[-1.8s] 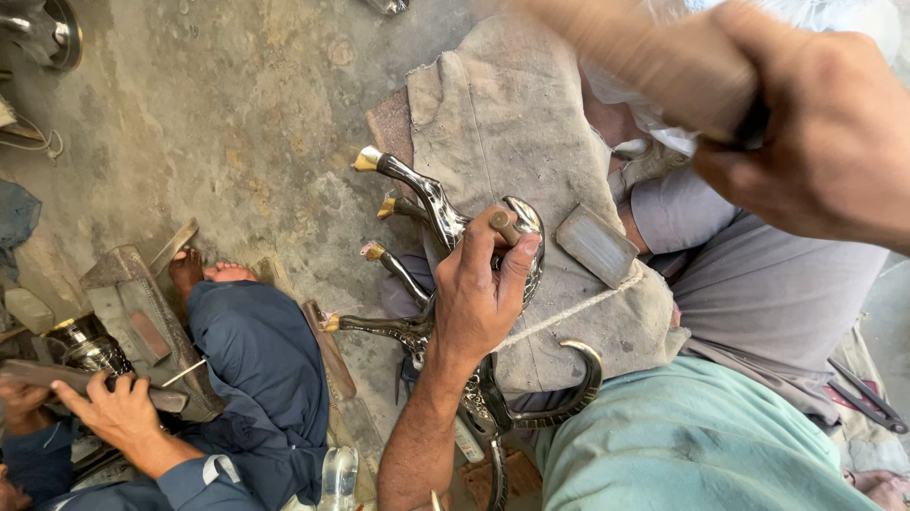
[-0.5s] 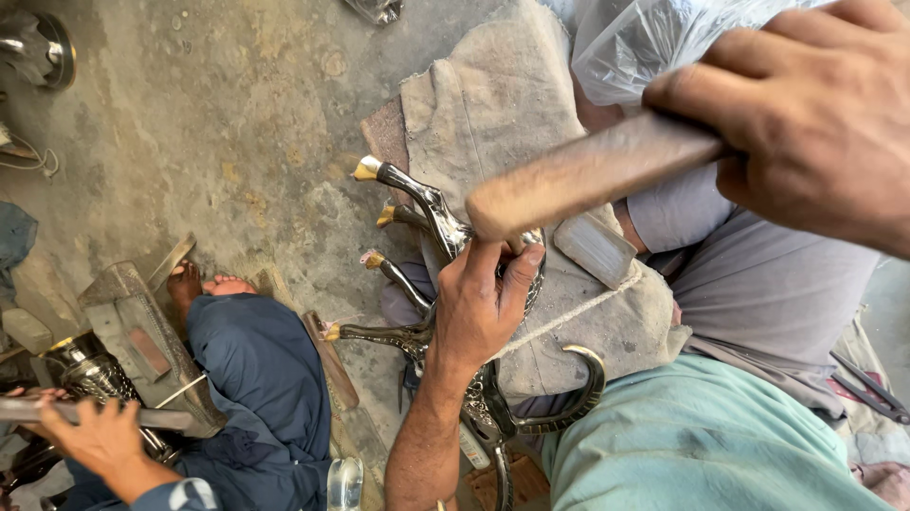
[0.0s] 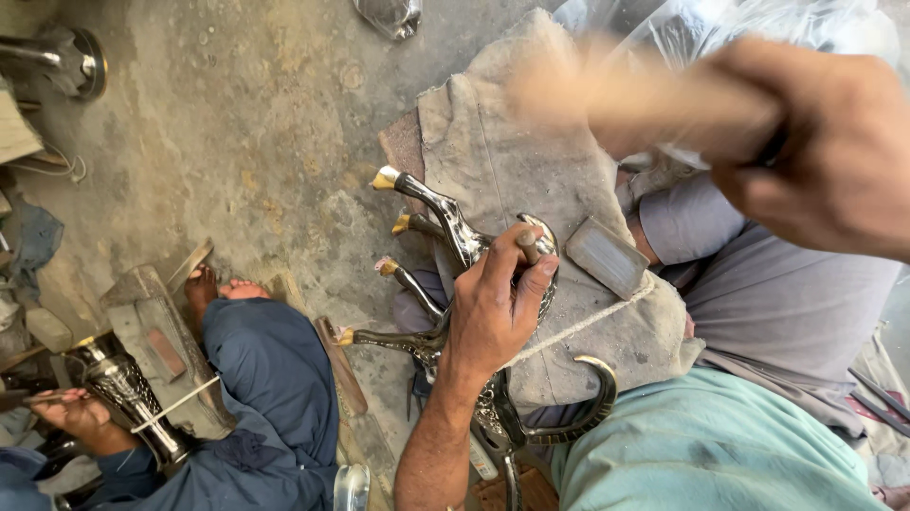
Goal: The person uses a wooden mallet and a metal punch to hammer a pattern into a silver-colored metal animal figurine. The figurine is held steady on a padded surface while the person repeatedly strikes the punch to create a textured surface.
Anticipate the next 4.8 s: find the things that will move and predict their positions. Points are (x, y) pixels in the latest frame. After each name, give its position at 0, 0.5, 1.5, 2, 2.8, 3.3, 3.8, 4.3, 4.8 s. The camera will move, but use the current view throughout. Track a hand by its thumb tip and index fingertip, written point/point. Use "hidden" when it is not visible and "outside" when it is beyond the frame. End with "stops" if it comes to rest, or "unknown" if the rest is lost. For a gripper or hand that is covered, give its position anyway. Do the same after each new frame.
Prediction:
wooden mallet stick: (675, 106) (744, 81) (675, 151) (768, 193) (716, 195) (686, 210) (692, 145) (688, 145) (688, 153)
metal punch: (530, 247) (532, 244) (532, 242) (467, 246) (520, 262) (519, 255) (519, 249) stops
left hand: (553, 260)/(535, 224) (552, 258)/(535, 223) (554, 262)/(538, 224) (486, 248)/(473, 224) (548, 259)/(528, 245) (537, 255)/(523, 242) (548, 255)/(528, 233) stops
right hand: (717, 159)/(693, 96) (742, 161)/(677, 106) (733, 180)/(706, 114) (761, 247)/(794, 211) (703, 241)/(753, 212) (714, 214)/(715, 163) (702, 215)/(729, 156) (683, 213)/(727, 148) (688, 221)/(731, 148)

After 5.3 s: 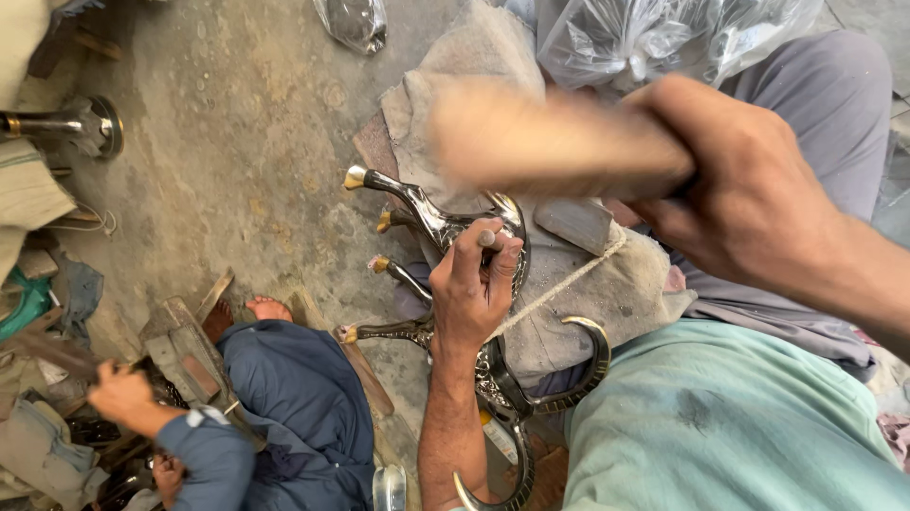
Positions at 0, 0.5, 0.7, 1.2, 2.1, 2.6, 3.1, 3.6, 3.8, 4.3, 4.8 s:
wooden mallet stick: (590, 145) (588, 151) (622, 172) (612, 182) (627, 184) (637, 197) (639, 201) (650, 165) (625, 178) (597, 218) (612, 137)
metal punch: (488, 241) (492, 246) hidden hidden hidden hidden hidden (516, 251) (517, 254) (506, 254) (495, 255)
left hand: (512, 247)/(494, 227) (518, 250)/(496, 226) (518, 249)/(503, 233) (519, 248)/(507, 231) (525, 252)/(510, 233) (533, 265)/(520, 244) (532, 258)/(519, 231) (532, 255)/(520, 229) (532, 260)/(520, 234) (526, 269)/(524, 253) (521, 259)/(500, 237)
right hand: (615, 200)/(625, 123) (633, 193)/(614, 117) (644, 169)/(615, 121) (616, 167)/(613, 131) (659, 160)/(643, 132) (678, 167)/(657, 142) (674, 178)/(673, 149) (670, 220)/(663, 164) (652, 196)/(652, 149) (627, 193)/(615, 174) (606, 237)/(625, 173)

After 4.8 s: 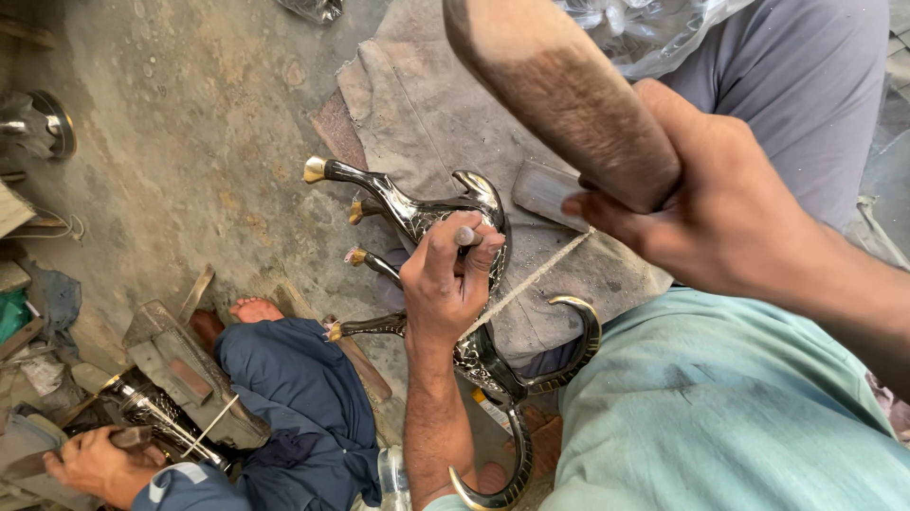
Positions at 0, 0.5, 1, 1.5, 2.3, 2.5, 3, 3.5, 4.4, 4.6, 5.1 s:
wooden mallet stick: (583, 106) (632, 151) (796, 73) (671, 59) (511, 84) (482, 108) (514, 85) (517, 151) (541, 102) (501, 100) (440, 96)
metal punch: (468, 237) (382, 268) (380, 270) (394, 253) (409, 233) (410, 237) (413, 237) (420, 243) (402, 240) stops
left hand: (494, 240)/(472, 218) (403, 262)/(382, 245) (414, 277)/(384, 260) (425, 264)/(396, 239) (434, 257)/(397, 228) (434, 260)/(398, 230) (436, 261)/(402, 225) (442, 263)/(410, 231) (425, 254)/(398, 233) (432, 254)/(409, 240) (429, 256)/(410, 250)
right hand: (580, 213)/(597, 145) (672, 179)/(672, 123) (793, 200)/(828, 178) (699, 168)/(706, 125) (534, 131)/(473, 98) (542, 122)/(477, 87) (576, 100)/(492, 89) (597, 125)/(510, 92) (611, 117)/(524, 86) (576, 106)/(486, 79) (541, 86)/(441, 75)

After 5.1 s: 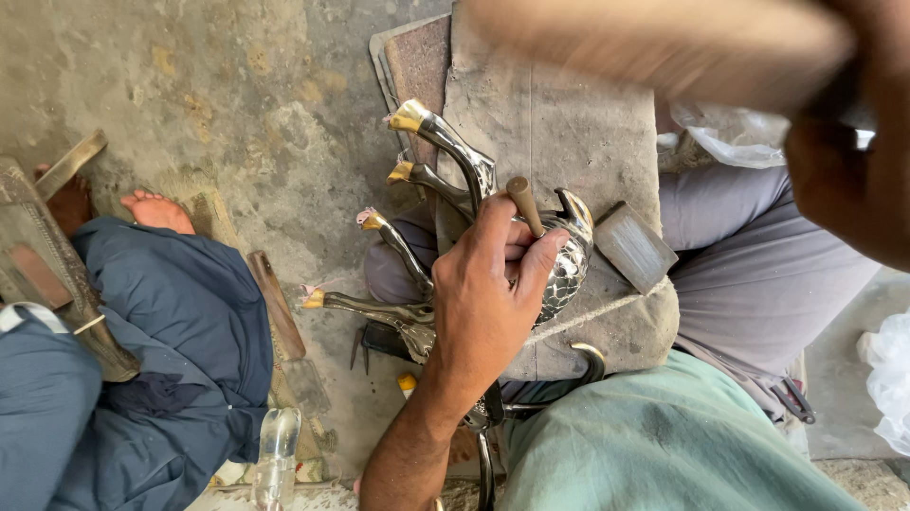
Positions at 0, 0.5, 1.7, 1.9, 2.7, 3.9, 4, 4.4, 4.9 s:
wooden mallet stick: (697, 50) (738, 39) (716, 116) (722, 116) (735, 121) (717, 162) (736, 167) (785, 180) (765, 167)
metal punch: (526, 207) (533, 205) (545, 210) (547, 209) (552, 237) (551, 234) (538, 235) (546, 227) (569, 242)
left hand: (561, 233)/(532, 215) (565, 233)/(533, 215) (571, 240)/(543, 213) (572, 242)/(544, 205) (572, 265)/(550, 218) (570, 264)/(549, 236) (568, 250)/(550, 230) (576, 250)/(557, 212) (590, 255)/(574, 222)
right hand: (843, 104)/(745, 27) (845, 97)/(735, 27) (824, 146)/(763, 75) (828, 154)/(790, 74) (816, 138)/(772, 59) (826, 173)/(769, 103) (835, 183)/(796, 114) (755, 252)/(791, 222) (796, 187)/(822, 127)

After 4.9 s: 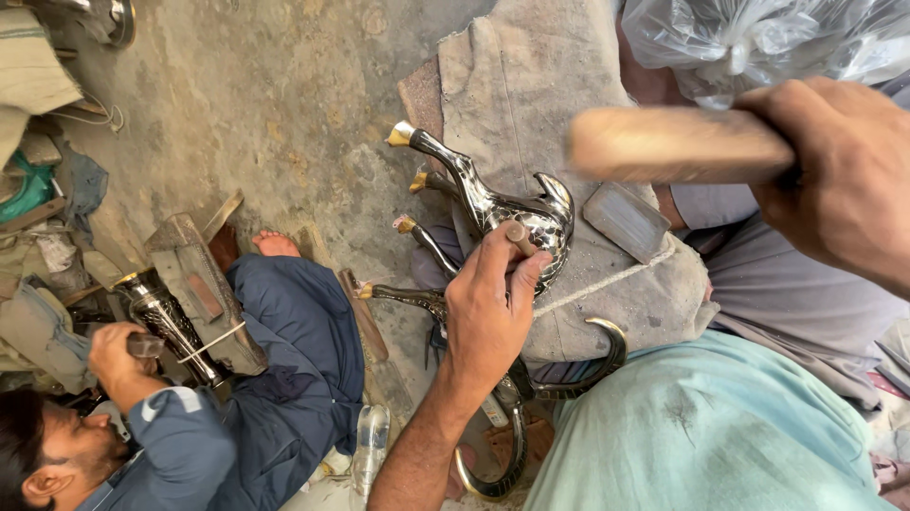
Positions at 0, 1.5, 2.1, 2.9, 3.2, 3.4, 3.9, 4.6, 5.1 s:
wooden mallet stick: (704, 146) (680, 97) (660, 153) (685, 102) (668, 163) (667, 165) (678, 163) (673, 188) (681, 174)
metal punch: (522, 243) (532, 229) (535, 235) (536, 231) (537, 240) (536, 241) (537, 237) (541, 256) (542, 244)
left hand: (543, 252)/(523, 225) (553, 247)/(533, 217) (555, 246)/(533, 230) (551, 249)/(535, 214) (555, 254)/(537, 219) (554, 254)/(536, 227) (554, 255)/(539, 221) (561, 262)/(542, 228) (561, 263)/(544, 230)
right hand: (745, 160)/(742, 100) (727, 164)/(707, 95) (728, 155)/(689, 93) (724, 174)/(688, 99) (734, 172)/(702, 109) (737, 169)/(708, 105) (749, 181)/(706, 103) (747, 189)/(710, 117) (766, 186)/(711, 119)

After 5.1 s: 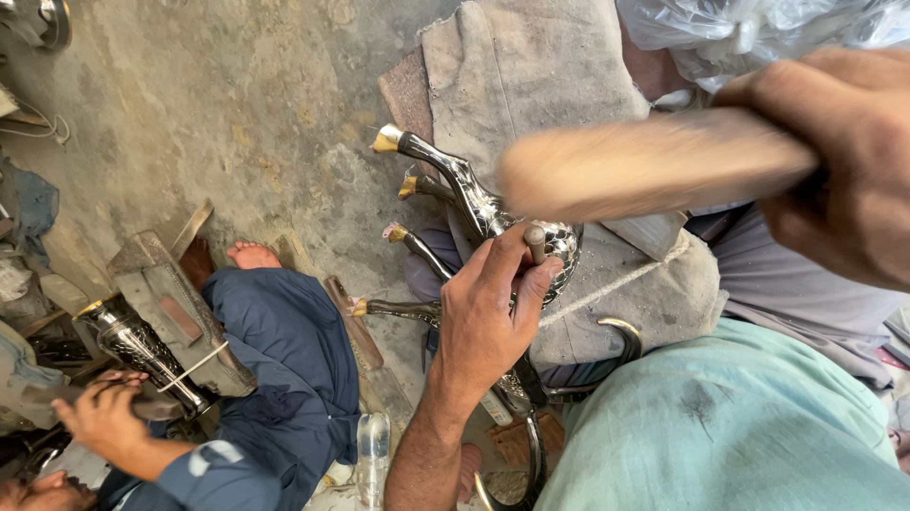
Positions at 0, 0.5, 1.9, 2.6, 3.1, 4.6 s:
wooden mallet stick: (682, 165) (824, 122) (738, 111) (722, 182) (763, 158) (620, 107)
metal punch: (536, 246) (487, 247) (539, 226) (549, 231) (509, 219) (512, 236)
left hand: (557, 265)/(538, 231) (513, 255)/(491, 227) (557, 252)/(535, 209) (561, 262)/(543, 214) (536, 244)/(511, 202) (542, 249)/(519, 239)
right hand: (775, 175)/(715, 104) (799, 227)/(834, 176) (825, 185)/(751, 114) (809, 221)/(773, 148) (816, 209)/(811, 135) (768, 124)/(655, 62)

